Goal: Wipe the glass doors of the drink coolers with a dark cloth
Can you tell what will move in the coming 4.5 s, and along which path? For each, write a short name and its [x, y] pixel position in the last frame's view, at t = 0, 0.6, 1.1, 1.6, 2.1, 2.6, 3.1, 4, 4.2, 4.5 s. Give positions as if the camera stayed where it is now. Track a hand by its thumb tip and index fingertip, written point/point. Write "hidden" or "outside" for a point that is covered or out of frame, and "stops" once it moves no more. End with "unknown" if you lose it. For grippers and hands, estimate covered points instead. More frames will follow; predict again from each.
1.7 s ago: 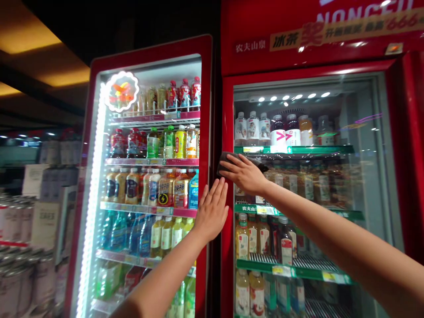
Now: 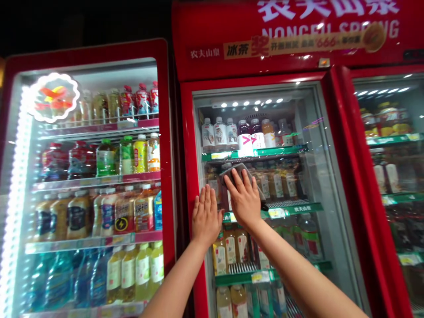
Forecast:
dark grey cloth: [237, 178] [254, 166] [284, 170] [290, 162] [290, 155] [303, 160] [325, 174] [331, 197] [325, 179] [314, 203]
left hand: [220, 207]/[213, 189] [232, 202]/[226, 182] [287, 196]/[291, 173] [306, 178]/[305, 157] [312, 174]/[309, 153] [322, 178]/[320, 157] [336, 200]/[343, 179] [344, 218]/[348, 197] [337, 206]/[340, 187] [327, 224]/[331, 203]
right hand: [231, 190]/[224, 173] [254, 181]/[244, 164] [294, 180]/[291, 161] [343, 209]/[330, 199] [360, 216]/[351, 203] [363, 215]/[360, 201] [366, 215]/[370, 199] stops

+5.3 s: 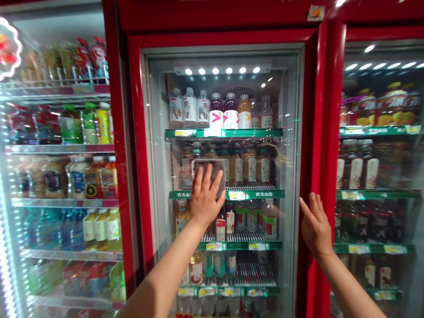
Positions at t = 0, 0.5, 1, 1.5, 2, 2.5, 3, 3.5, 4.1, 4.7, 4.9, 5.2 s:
dark grey cloth: [209, 176] [180, 177] [161, 187] [144, 199] [144, 219] [174, 209] [202, 209] [223, 211] [254, 216] [280, 210] [291, 194] [292, 212]
left hand: [223, 193]/[223, 174] [196, 197]/[192, 179] [181, 201]/[175, 183] [164, 211]/[156, 194] [161, 229]/[151, 212] [183, 224]/[183, 207] [207, 229]/[210, 212] [230, 227]/[235, 211] [261, 234]/[268, 217] [288, 230]/[299, 214] [300, 217]/[304, 196] [297, 235]/[308, 219]
right hand: [308, 215]/[302, 201] [232, 226]/[227, 208] [227, 228]/[228, 211] [228, 232]/[228, 213] [228, 232]/[229, 214] [232, 229]/[229, 212] [261, 244]/[259, 223] [287, 248]/[286, 226] [313, 263]/[303, 241] [325, 267]/[320, 241] [324, 268]/[320, 242] [332, 267]/[327, 241]

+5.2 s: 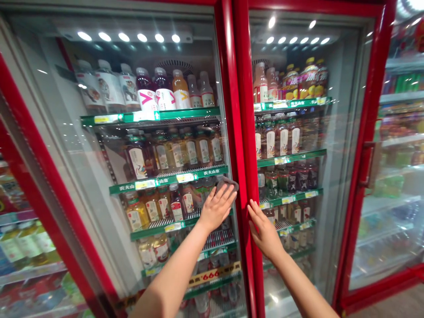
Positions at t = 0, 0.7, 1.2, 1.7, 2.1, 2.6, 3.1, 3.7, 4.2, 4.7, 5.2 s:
dark grey cloth: [226, 187] [235, 201] [238, 199] [230, 207] [217, 209] [202, 211] [193, 214] [170, 212] [168, 197] [198, 176] [219, 168]
left hand: [230, 205]/[236, 191] [230, 215]/[242, 208] [235, 211]/[250, 204] [231, 216]/[239, 206] [221, 220]/[229, 206] [209, 221]/[212, 206] [198, 224]/[202, 210] [175, 227]/[176, 212] [187, 207]/[176, 192] [211, 192]/[208, 175] [226, 183]/[228, 166]
right hand: [252, 222]/[246, 204] [262, 228]/[256, 210] [262, 226]/[255, 210] [257, 227]/[249, 211] [252, 228]/[243, 212] [246, 227]/[239, 209] [238, 229]/[231, 212] [221, 232]/[213, 216] [228, 233]/[221, 216] [246, 213]/[241, 194] [256, 203]/[252, 185]

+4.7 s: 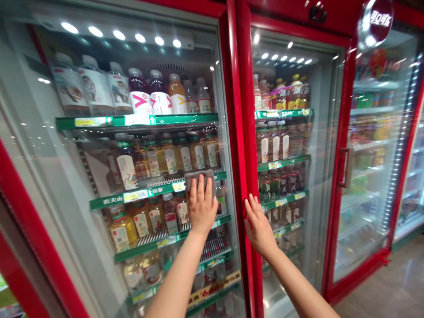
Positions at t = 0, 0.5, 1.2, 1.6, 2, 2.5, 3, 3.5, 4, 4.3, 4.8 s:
dark grey cloth: [200, 184] [221, 175] [242, 161] [249, 145] [256, 137] [270, 122] [261, 93] [265, 59] [293, 60] [299, 72] [311, 74]
left hand: [213, 200]/[212, 182] [229, 190]/[231, 172] [242, 177]/[250, 159] [254, 161]/[260, 146] [261, 154]/[269, 138] [281, 129]/[273, 116] [265, 117]/[265, 99] [272, 101]/[273, 78] [292, 103]/[298, 81] [293, 110]/[301, 91] [297, 114]/[304, 97]
right hand: [250, 219]/[247, 201] [258, 208]/[256, 190] [268, 205]/[265, 186] [288, 189]/[285, 174] [298, 182]/[292, 170] [292, 146]/[288, 131] [258, 114]/[251, 99] [266, 77]/[258, 62] [291, 76]/[285, 63] [297, 86]/[293, 71] [308, 86]/[306, 72]

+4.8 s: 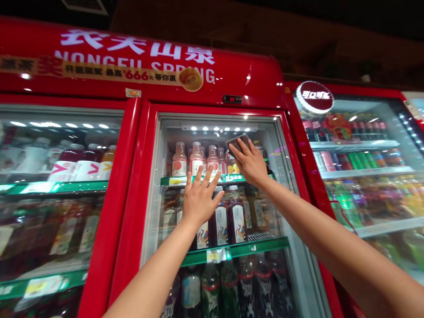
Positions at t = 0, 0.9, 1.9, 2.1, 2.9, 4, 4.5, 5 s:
dark grey cloth: [239, 146] [280, 154] [295, 177] [288, 162] [261, 180] [238, 179] [215, 188] [189, 191]
left hand: [224, 192]/[224, 172] [230, 198]/[235, 180] [230, 196]/[234, 179] [230, 196]/[234, 179] [229, 199]/[232, 179] [168, 210]/[181, 195] [164, 210]/[176, 191] [152, 217]/[136, 191]
right hand: [240, 158]/[233, 145] [277, 160]/[272, 144] [290, 182]/[287, 167] [286, 171]/[278, 159] [265, 191]/[254, 178] [239, 191]/[228, 177] [214, 201]/[202, 187] [191, 199]/[176, 189]

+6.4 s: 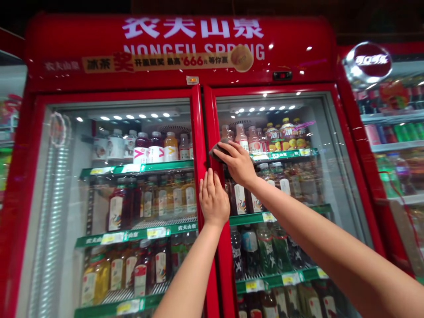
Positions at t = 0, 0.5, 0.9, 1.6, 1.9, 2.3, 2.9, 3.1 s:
dark grey cloth: [219, 152] [228, 173] [231, 165] [280, 158] [267, 153] [287, 154] [308, 140] [332, 151]
left hand: [220, 188]/[216, 170] [232, 194]/[218, 175] [231, 194]/[222, 174] [232, 194]/[229, 175] [258, 194]/[258, 174] [277, 193]/[277, 174] [301, 187]/[301, 168] [306, 188]/[308, 171]
right hand: [227, 157]/[214, 150] [234, 181]/[220, 173] [236, 175]/[225, 165] [273, 167]/[268, 152] [270, 164]/[260, 153] [288, 163]/[278, 150] [309, 152]/[301, 138] [325, 158]/[320, 142]

